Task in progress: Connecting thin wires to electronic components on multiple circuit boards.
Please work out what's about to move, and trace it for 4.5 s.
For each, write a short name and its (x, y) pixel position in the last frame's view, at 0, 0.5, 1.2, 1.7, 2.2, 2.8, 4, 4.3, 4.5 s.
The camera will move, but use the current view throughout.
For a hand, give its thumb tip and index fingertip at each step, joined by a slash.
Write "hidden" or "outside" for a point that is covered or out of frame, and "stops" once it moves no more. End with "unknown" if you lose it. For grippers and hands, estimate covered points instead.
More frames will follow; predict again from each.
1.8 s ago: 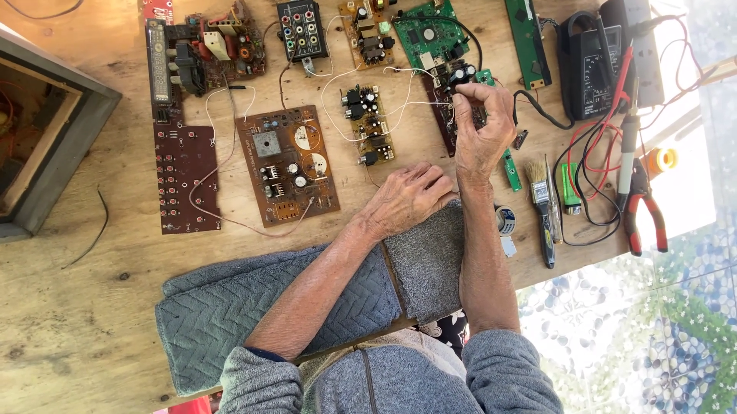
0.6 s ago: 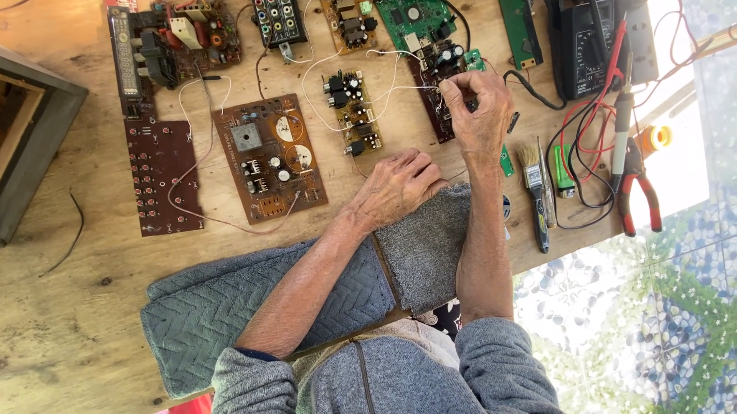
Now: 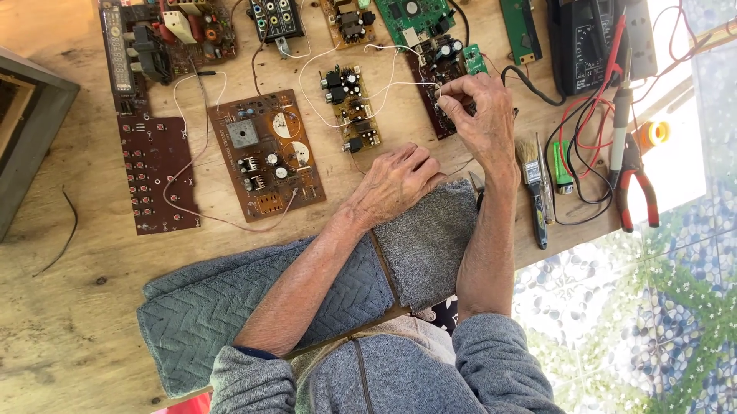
left hand: (447, 174)/(430, 171) (450, 177)/(430, 170) (447, 174)/(432, 171) (444, 171)/(430, 173) (445, 168)/(428, 172) (443, 163)/(427, 167) (437, 157)/(421, 160) (434, 159)/(420, 159) (431, 158)/(420, 156)
right hand: (440, 97)/(439, 95) (438, 94)/(442, 100) (457, 80)/(460, 75) (431, 99)/(438, 88) (433, 96)/(437, 83) (431, 97)/(438, 86) (461, 96)/(431, 92) (434, 80)/(430, 53) (418, 86)/(412, 64)

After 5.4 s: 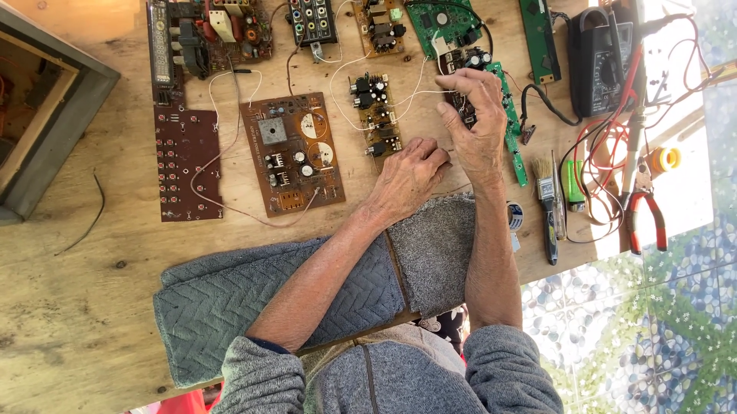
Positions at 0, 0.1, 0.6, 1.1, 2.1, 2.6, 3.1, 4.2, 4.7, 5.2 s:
short thin white wire: (438, 53) (457, 67) (444, 81) (437, 105) (425, 109) (426, 111) (447, 121) (446, 107) (434, 130) (440, 138)
left hand: (449, 165)/(440, 161) (448, 166)/(441, 162) (446, 165)/(441, 162) (446, 165)/(439, 162) (444, 166)/(439, 162) (448, 152)/(448, 136) (417, 151)/(440, 142) (419, 141)/(434, 132) (423, 145)/(437, 137) (428, 154)/(445, 149)
right hand: (439, 100)/(441, 80) (457, 88)/(456, 87) (464, 90)/(451, 85) (460, 113)/(447, 102) (438, 100)/(431, 100) (436, 112)/(439, 107) (473, 122)/(449, 104) (426, 126)/(421, 131) (434, 134)/(439, 124) (439, 132)/(444, 126)

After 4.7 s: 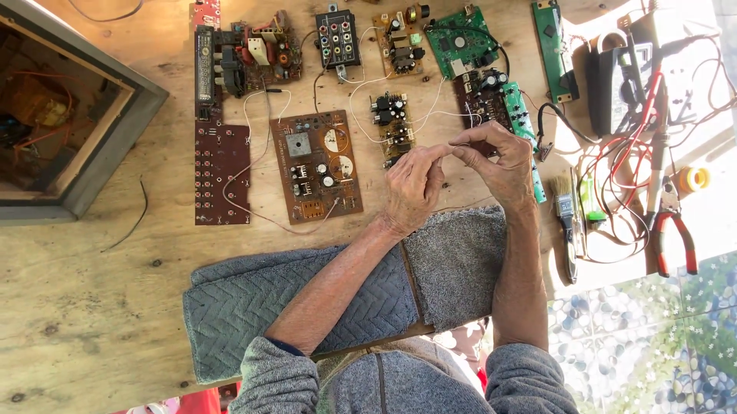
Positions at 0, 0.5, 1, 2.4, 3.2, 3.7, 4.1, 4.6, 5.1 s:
short thin white wire: (449, 145) (454, 152) (446, 137) (435, 140) (452, 135) (459, 135) (426, 135) (427, 143) (422, 149)
left hand: (437, 159)/(451, 151) (442, 168)/(459, 163) (477, 199)/(467, 198) (489, 215)/(473, 214) (516, 268)/(505, 262) (423, 209)/(432, 204) (421, 200)/(424, 200) (413, 201)/(411, 201) (414, 199)/(412, 205)
right hand: (448, 149)/(453, 139) (452, 147)/(458, 141) (454, 134)/(461, 130) (447, 140)/(451, 141) (467, 137)/(464, 135) (470, 137)/(468, 136) (435, 143)/(437, 139) (432, 144)/(437, 140) (427, 148)/(434, 144)

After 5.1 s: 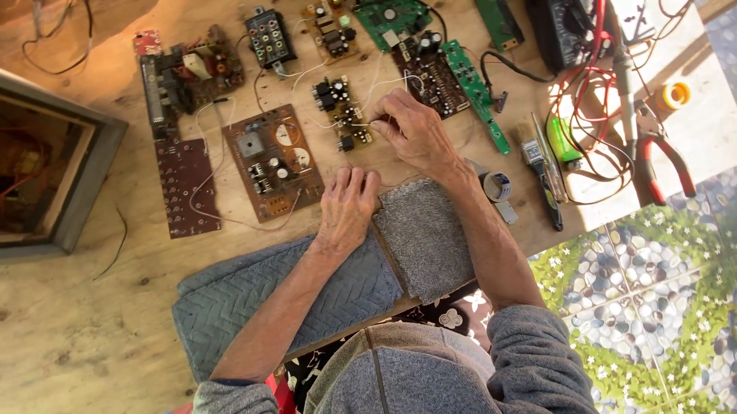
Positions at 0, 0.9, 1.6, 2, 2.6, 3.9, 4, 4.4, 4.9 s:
short thin white wire: (362, 125) (356, 133) (357, 134) (354, 135) stops
right hand: (366, 124)/(372, 119) (362, 131)/(367, 127) (362, 132)/(364, 127) (357, 133)/(359, 128) stops

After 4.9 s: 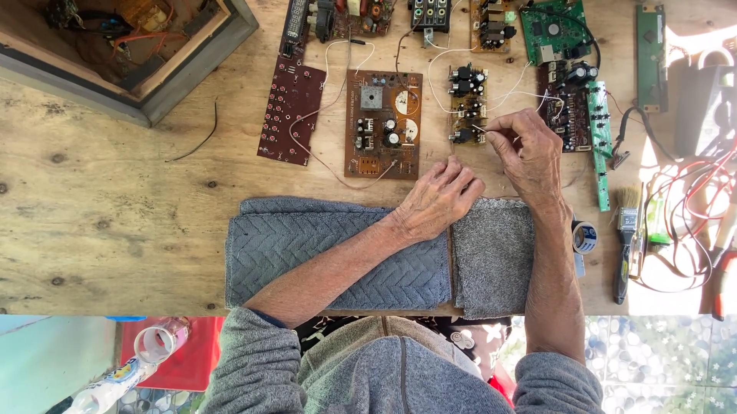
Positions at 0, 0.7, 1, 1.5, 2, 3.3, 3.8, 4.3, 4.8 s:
short thin white wire: (479, 129) (480, 128) (481, 128) (482, 127) (480, 129) (498, 133) (498, 133) (499, 130) (505, 119)
left hand: (474, 184)/(471, 187) (477, 186)/(470, 188) (476, 186)/(471, 187) (477, 187)/(471, 188) (521, 257)/(514, 261) (400, 337)/(410, 325) (406, 333)/(405, 334) (402, 319)/(397, 320) (389, 338)/(392, 339)
right hand: (486, 129)/(491, 127) (487, 129)/(492, 127) (488, 127)/(492, 128) (488, 128)/(493, 126) (488, 130)/(490, 127) (506, 138)/(515, 138) (505, 137)/(515, 138) (505, 133)/(513, 136) (516, 122)/(520, 124)

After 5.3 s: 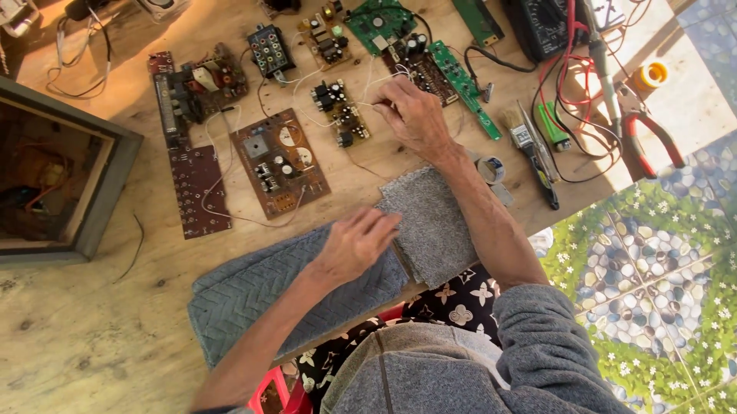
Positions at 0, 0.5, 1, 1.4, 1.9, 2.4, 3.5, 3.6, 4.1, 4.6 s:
short thin white wire: (364, 105) (360, 100) (360, 91) (361, 96) (359, 105) (359, 112) (367, 123) (368, 123) (370, 127) (363, 130)
left hand: (396, 229)/(399, 219) (400, 243)/(406, 239) (399, 249)/(398, 246) (400, 245)/(404, 244) (387, 215)/(394, 202) (333, 149)/(335, 132) (327, 147)/(331, 128) (328, 146)/(333, 127) (330, 148)/(335, 129) (332, 148)/(338, 131)
right hand: (374, 101)/(378, 101) (370, 99)/(372, 100) (369, 91)/(367, 89) (372, 97)/(370, 95) (369, 103)/(370, 101) (368, 108)/(369, 107) (376, 118)/(378, 115) (375, 120)/(378, 117) (376, 124)/(380, 120) (369, 128)/(373, 124)

